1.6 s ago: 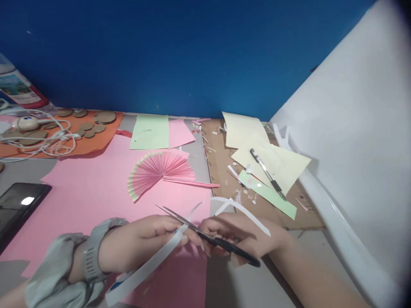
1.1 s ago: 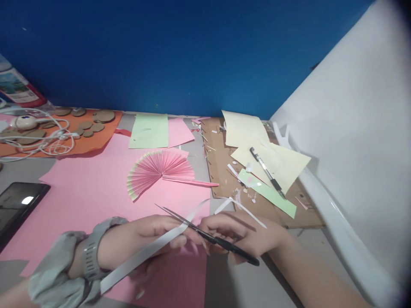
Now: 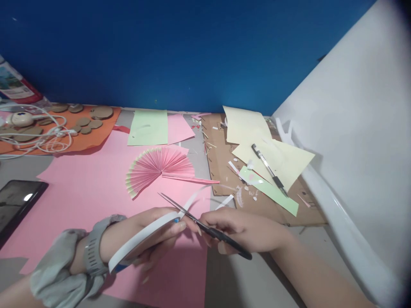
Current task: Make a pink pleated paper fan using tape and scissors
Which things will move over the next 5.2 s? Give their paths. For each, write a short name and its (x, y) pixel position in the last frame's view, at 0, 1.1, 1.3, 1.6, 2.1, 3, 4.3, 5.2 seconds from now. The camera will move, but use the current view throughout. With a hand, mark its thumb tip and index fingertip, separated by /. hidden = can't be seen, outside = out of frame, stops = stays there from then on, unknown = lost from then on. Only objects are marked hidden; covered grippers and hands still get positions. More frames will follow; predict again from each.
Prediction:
black-handled scissors: (204, 227) (202, 223) (202, 224) (201, 224) (200, 225) (209, 219) (208, 236) (272, 250)
thin tape roll: (141, 244) (136, 243) (136, 243) (135, 243) (132, 246) (164, 263) (88, 180) (84, 183)
short strip of white tape: (191, 201) (186, 195) (186, 195) (187, 195) (182, 191) (182, 191) (182, 191) (173, 203)
left hand: (185, 223)/(195, 229) (181, 224)/(194, 235) (181, 223)/(194, 233) (180, 222)/(194, 233) (178, 225)/(191, 236) (187, 224)/(201, 238) (99, 166)/(102, 148) (168, 209)/(169, 222)
right hand: (220, 249)/(216, 245) (214, 240)/(221, 244) (211, 239)/(222, 243) (211, 242)/(221, 243) (213, 243)/(218, 244) (213, 239)/(213, 243) (216, 273)/(212, 255) outside/(229, 270)

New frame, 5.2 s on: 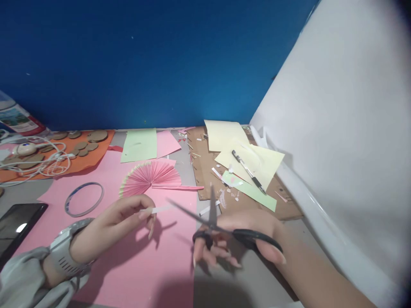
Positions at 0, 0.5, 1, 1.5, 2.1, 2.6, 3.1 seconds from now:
black-handled scissors: (218, 229) (239, 178) (228, 179) stops
short strip of white tape: (160, 210) (166, 204) (180, 229) (174, 216) (174, 189) (177, 184) (175, 185)
left hand: (152, 213)/(153, 225) (156, 213)/(169, 216) (168, 243)/(178, 227) (155, 220)/(157, 223) (149, 192)/(151, 194) (158, 180)/(155, 185) (146, 173)/(150, 169)
right hand: (272, 268)/(201, 259) (248, 181)/(251, 181) (193, 223)/(184, 230) (205, 211)/(202, 219) (199, 183)/(201, 192) (185, 181)/(178, 178) (183, 184)/(186, 195)

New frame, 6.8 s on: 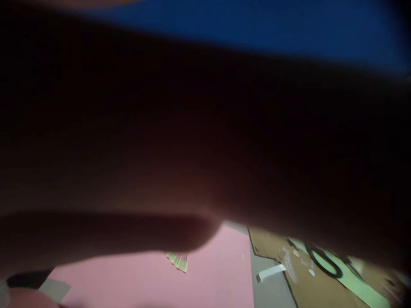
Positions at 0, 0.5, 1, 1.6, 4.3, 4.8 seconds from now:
short strip of white tape: hidden hidden (252, 229) (244, 229) (292, 250) (291, 250)

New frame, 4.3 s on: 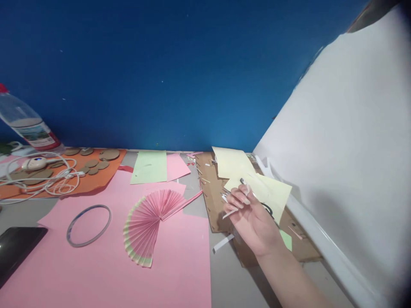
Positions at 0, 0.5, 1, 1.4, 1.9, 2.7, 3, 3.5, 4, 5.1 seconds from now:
short strip of white tape: (229, 214) (229, 214) (229, 214) (230, 215) (229, 216) (245, 212) (185, 246) (182, 234) (177, 229) (182, 224)
pink pleated paper fan: (154, 222) (154, 222) (154, 222) (160, 226) (163, 235) (206, 183) (210, 200) (216, 214) (224, 216) (224, 214)
right hand: (247, 188)/(248, 194) (246, 188)/(246, 194) (244, 187)/(244, 193) (243, 189)/(243, 195) (238, 188)/(239, 197) (257, 219)/(251, 208) (192, 230)/(190, 227) (193, 226)/(190, 217) (191, 226)/(189, 214) (194, 220)/(194, 220)

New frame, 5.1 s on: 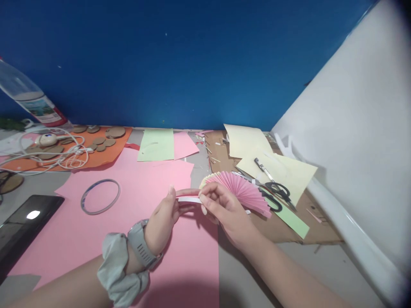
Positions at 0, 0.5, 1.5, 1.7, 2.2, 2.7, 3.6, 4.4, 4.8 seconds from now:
short strip of white tape: (189, 199) (192, 196) (191, 199) (191, 200) (191, 200) (192, 199) (198, 205) (199, 202) (199, 200)
left hand: (175, 184)/(199, 192) (199, 199)/(204, 195) (195, 198)/(201, 195) (197, 198)/(203, 195) (198, 198)/(202, 195) (198, 198)/(203, 195) (200, 198)/(209, 192) (199, 203)/(202, 190) (192, 200)/(200, 197)
right hand: (202, 195)/(202, 196) (205, 192)/(206, 194) (202, 195)/(204, 197) (202, 195)/(204, 197) (203, 196)/(204, 197) (203, 197)/(204, 198) (200, 210)/(191, 205) (200, 205)/(197, 199) (207, 202)/(203, 197)

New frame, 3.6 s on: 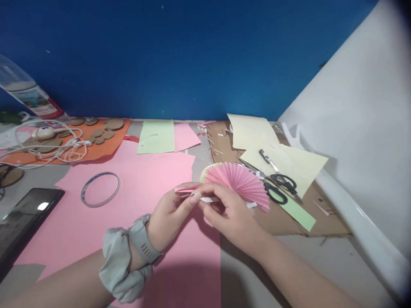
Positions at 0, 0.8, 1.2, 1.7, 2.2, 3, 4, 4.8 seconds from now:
short strip of white tape: (199, 198) (201, 195) (200, 193) (201, 195) (198, 195) (202, 198) (193, 212) (194, 214)
pink pleated paper fan: (235, 183) (235, 183) (232, 182) (234, 182) (232, 183) (234, 182) (234, 186) (225, 184)
left hand: (202, 191)/(211, 184) (201, 196)/(204, 182) (193, 192)/(201, 189) (194, 195)/(202, 190) (194, 197)/(202, 189) (186, 203)/(196, 197) (184, 216)/(182, 237) (186, 221)/(179, 235)
right hand: (202, 203)/(192, 198) (202, 197)/(198, 191) (209, 195)/(205, 189) (209, 201)/(202, 196) (208, 203)/(200, 199) (219, 197)/(217, 193) (193, 216)/(189, 213) (202, 218)/(194, 219)

